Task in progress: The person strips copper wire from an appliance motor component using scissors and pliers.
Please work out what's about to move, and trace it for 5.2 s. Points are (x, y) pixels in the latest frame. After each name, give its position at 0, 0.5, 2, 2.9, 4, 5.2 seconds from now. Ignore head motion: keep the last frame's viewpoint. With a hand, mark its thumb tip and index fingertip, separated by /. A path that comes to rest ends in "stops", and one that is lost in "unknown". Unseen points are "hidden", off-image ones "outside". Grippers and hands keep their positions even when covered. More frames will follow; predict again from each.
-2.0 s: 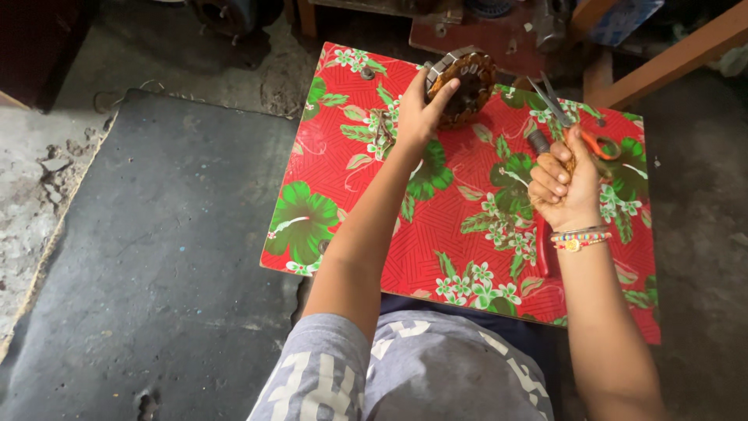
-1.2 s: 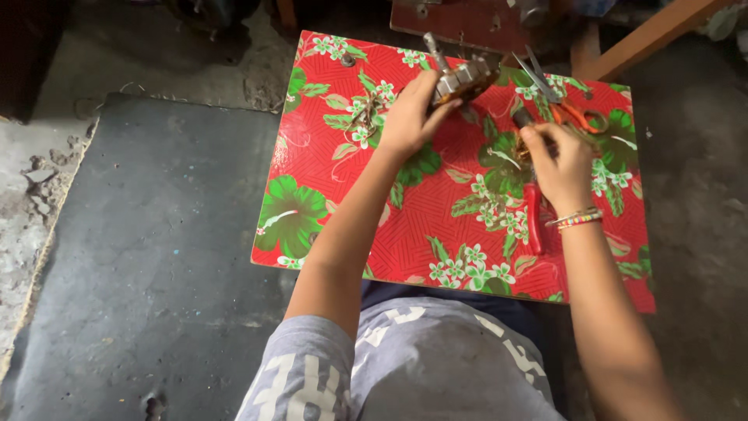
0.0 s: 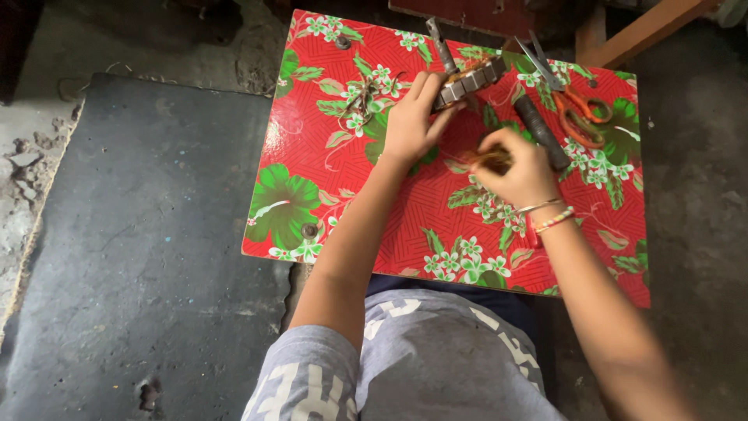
round motor stator with copper windings and shaft: (470, 83) (454, 61) (457, 57) (461, 51) stops
bundle of copper wire: (491, 159) (523, 104) (482, 144) (489, 134) (487, 141) (536, 112)
left hand: (460, 107)/(447, 75) (453, 84)/(431, 65) (453, 79)/(431, 62) (457, 73)/(436, 53) (450, 71)/(428, 48) (452, 70)/(431, 51)
right hand: (478, 163)/(489, 144) (515, 83)/(537, 74) (469, 158)/(483, 121) (501, 128)/(500, 106) (507, 130)/(487, 115) (538, 84)/(544, 66)

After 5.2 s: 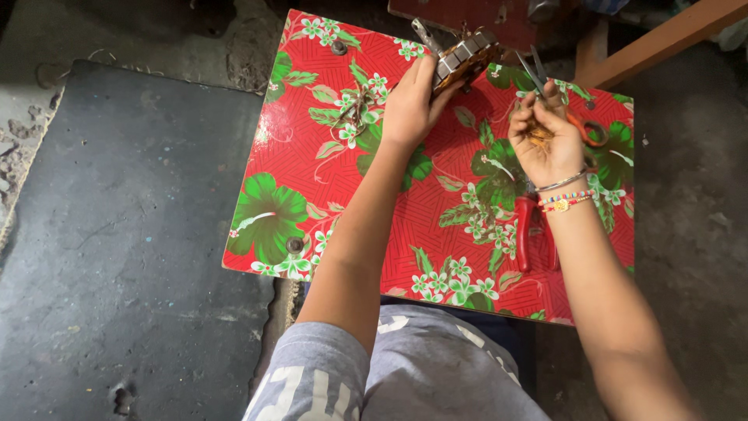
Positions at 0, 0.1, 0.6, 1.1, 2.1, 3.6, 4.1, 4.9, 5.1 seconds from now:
bundle of copper wire: (539, 131) (544, 127) (532, 127) (518, 127) (560, 134) (527, 118) (552, 138) (523, 133) (526, 141)
right hand: (542, 103)/(550, 86) (555, 96)/(550, 89) (580, 90)/(565, 135) (549, 118)/(520, 102) (603, 86)/(565, 119) (541, 90)/(524, 102) (579, 92)/(555, 136) (536, 113)/(519, 122) (533, 124)/(526, 125)

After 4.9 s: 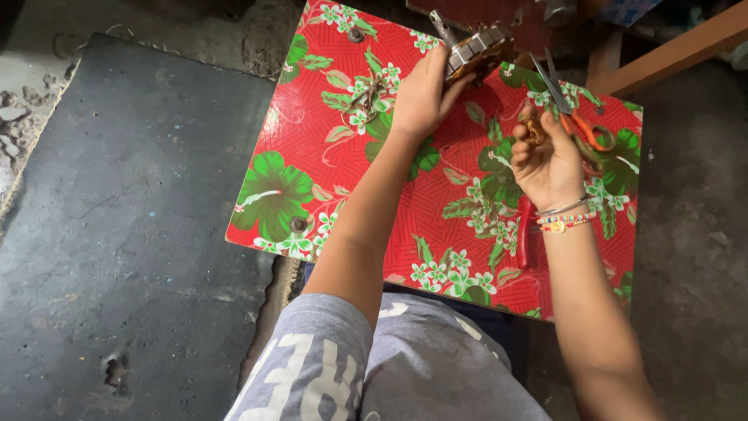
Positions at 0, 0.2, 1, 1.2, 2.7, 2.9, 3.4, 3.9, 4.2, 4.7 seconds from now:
round motor stator with copper windings and shaft: (477, 54) (479, 55) (481, 55) (482, 55) (473, 61) (472, 62) (469, 63) (464, 60) (456, 53) (451, 50)
bundle of copper wire: (534, 130) (536, 138) (522, 125) hidden (495, 148) (493, 147) (494, 134) (506, 157) (507, 151) (509, 141)
left hand: (470, 77)/(448, 54) (471, 77)/(450, 55) (474, 77)/(452, 56) (474, 79)/(452, 56) (467, 81)/(445, 61) (467, 82)/(445, 63) (464, 83)/(441, 67) (459, 75)/(434, 65) (451, 63)/(428, 56) (446, 58)/(423, 52)
right hand: (548, 111)/(531, 119) (545, 123)/(538, 123) (557, 65)/(532, 115) (559, 73)/(535, 124) (493, 131)/(512, 103) (496, 128)/(512, 108) (505, 133)/(507, 107) (539, 119)/(517, 150) (544, 125)/(522, 162) (518, 143)/(515, 116)

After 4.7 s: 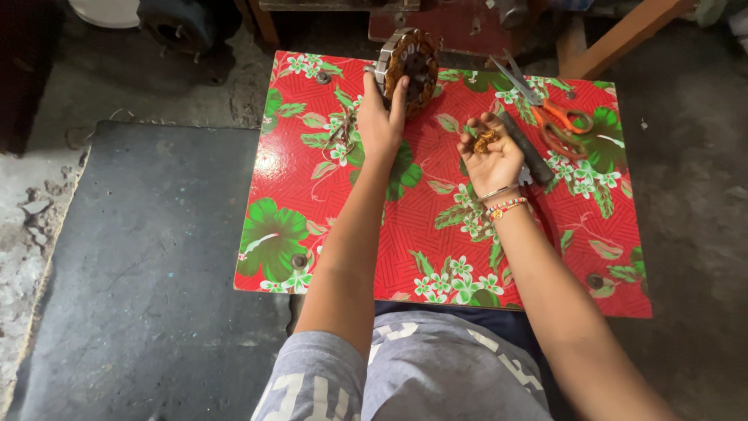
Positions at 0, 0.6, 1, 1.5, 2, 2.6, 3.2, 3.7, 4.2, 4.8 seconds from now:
round motor stator with copper windings and shaft: (408, 70) (410, 71) (431, 78) (436, 87) (434, 80) (461, 107) (464, 105) (461, 106) (462, 107) (458, 112)
bundle of copper wire: (485, 140) (487, 132) (484, 137) (485, 154) (483, 146) (481, 137) (487, 138) (496, 144) (496, 144) (535, 158)
left hand: (404, 79)/(384, 77) (408, 81)/(389, 79) (428, 97)/(404, 85) (437, 106)/(418, 83) (434, 101)/(412, 77) (444, 129)/(445, 95) (444, 132)/(448, 99) (441, 138)/(444, 103) (444, 134)/(457, 101) (438, 136)/(448, 105)
right hand: (494, 141)/(486, 116) (492, 132)/(483, 110) (496, 125)/(483, 119) (495, 126)/(487, 127) (508, 117)/(497, 157) (486, 133)/(479, 118) (499, 127)/(489, 130) (505, 130)/(493, 137) (505, 131)/(494, 144) (521, 162)/(525, 144)

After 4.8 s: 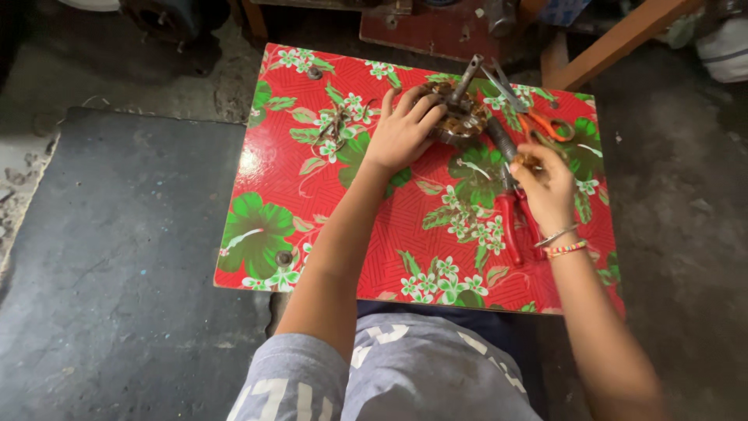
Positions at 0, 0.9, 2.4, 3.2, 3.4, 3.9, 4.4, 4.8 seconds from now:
bundle of copper wire: (527, 161) (543, 162) stops
red-handled pliers: (517, 212) (517, 212) (517, 212) (517, 212) (517, 212) (517, 212) (521, 203) (514, 187)
left hand: (433, 137)/(444, 107) (419, 133)/(432, 104) (423, 136)/(432, 105) (419, 135)/(432, 104) (422, 135)/(433, 104) (424, 133)/(434, 102) (430, 142)/(435, 101) (433, 126)/(426, 110)
right hand: (513, 165)/(517, 149) (590, 161)/(586, 151) (465, 129)/(468, 123) (491, 86)/(489, 86) (515, 110)/(514, 109) (506, 200)/(534, 174) (514, 235)/(544, 203) (507, 213)/(522, 201)

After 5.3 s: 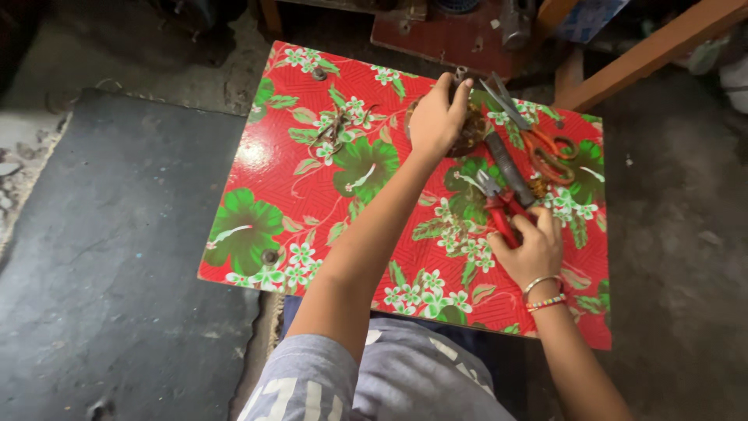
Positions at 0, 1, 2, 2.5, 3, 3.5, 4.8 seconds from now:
red-handled pliers: (501, 207) (500, 167) (516, 163) (523, 153) (519, 144) (506, 107) (520, 102)
left hand: (469, 78)/(455, 83) (475, 120)/(466, 103) (474, 118)/(463, 108) (480, 118)/(464, 110) (482, 121)/(463, 101) (474, 116)/(463, 105) (477, 115)/(461, 113)
right hand: (493, 234)/(512, 222) (513, 220)/(497, 192) (543, 195)/(511, 184) (536, 174)/(517, 171) (535, 141)/(520, 123) (546, 83)/(526, 81) (559, 62)/(556, 67)

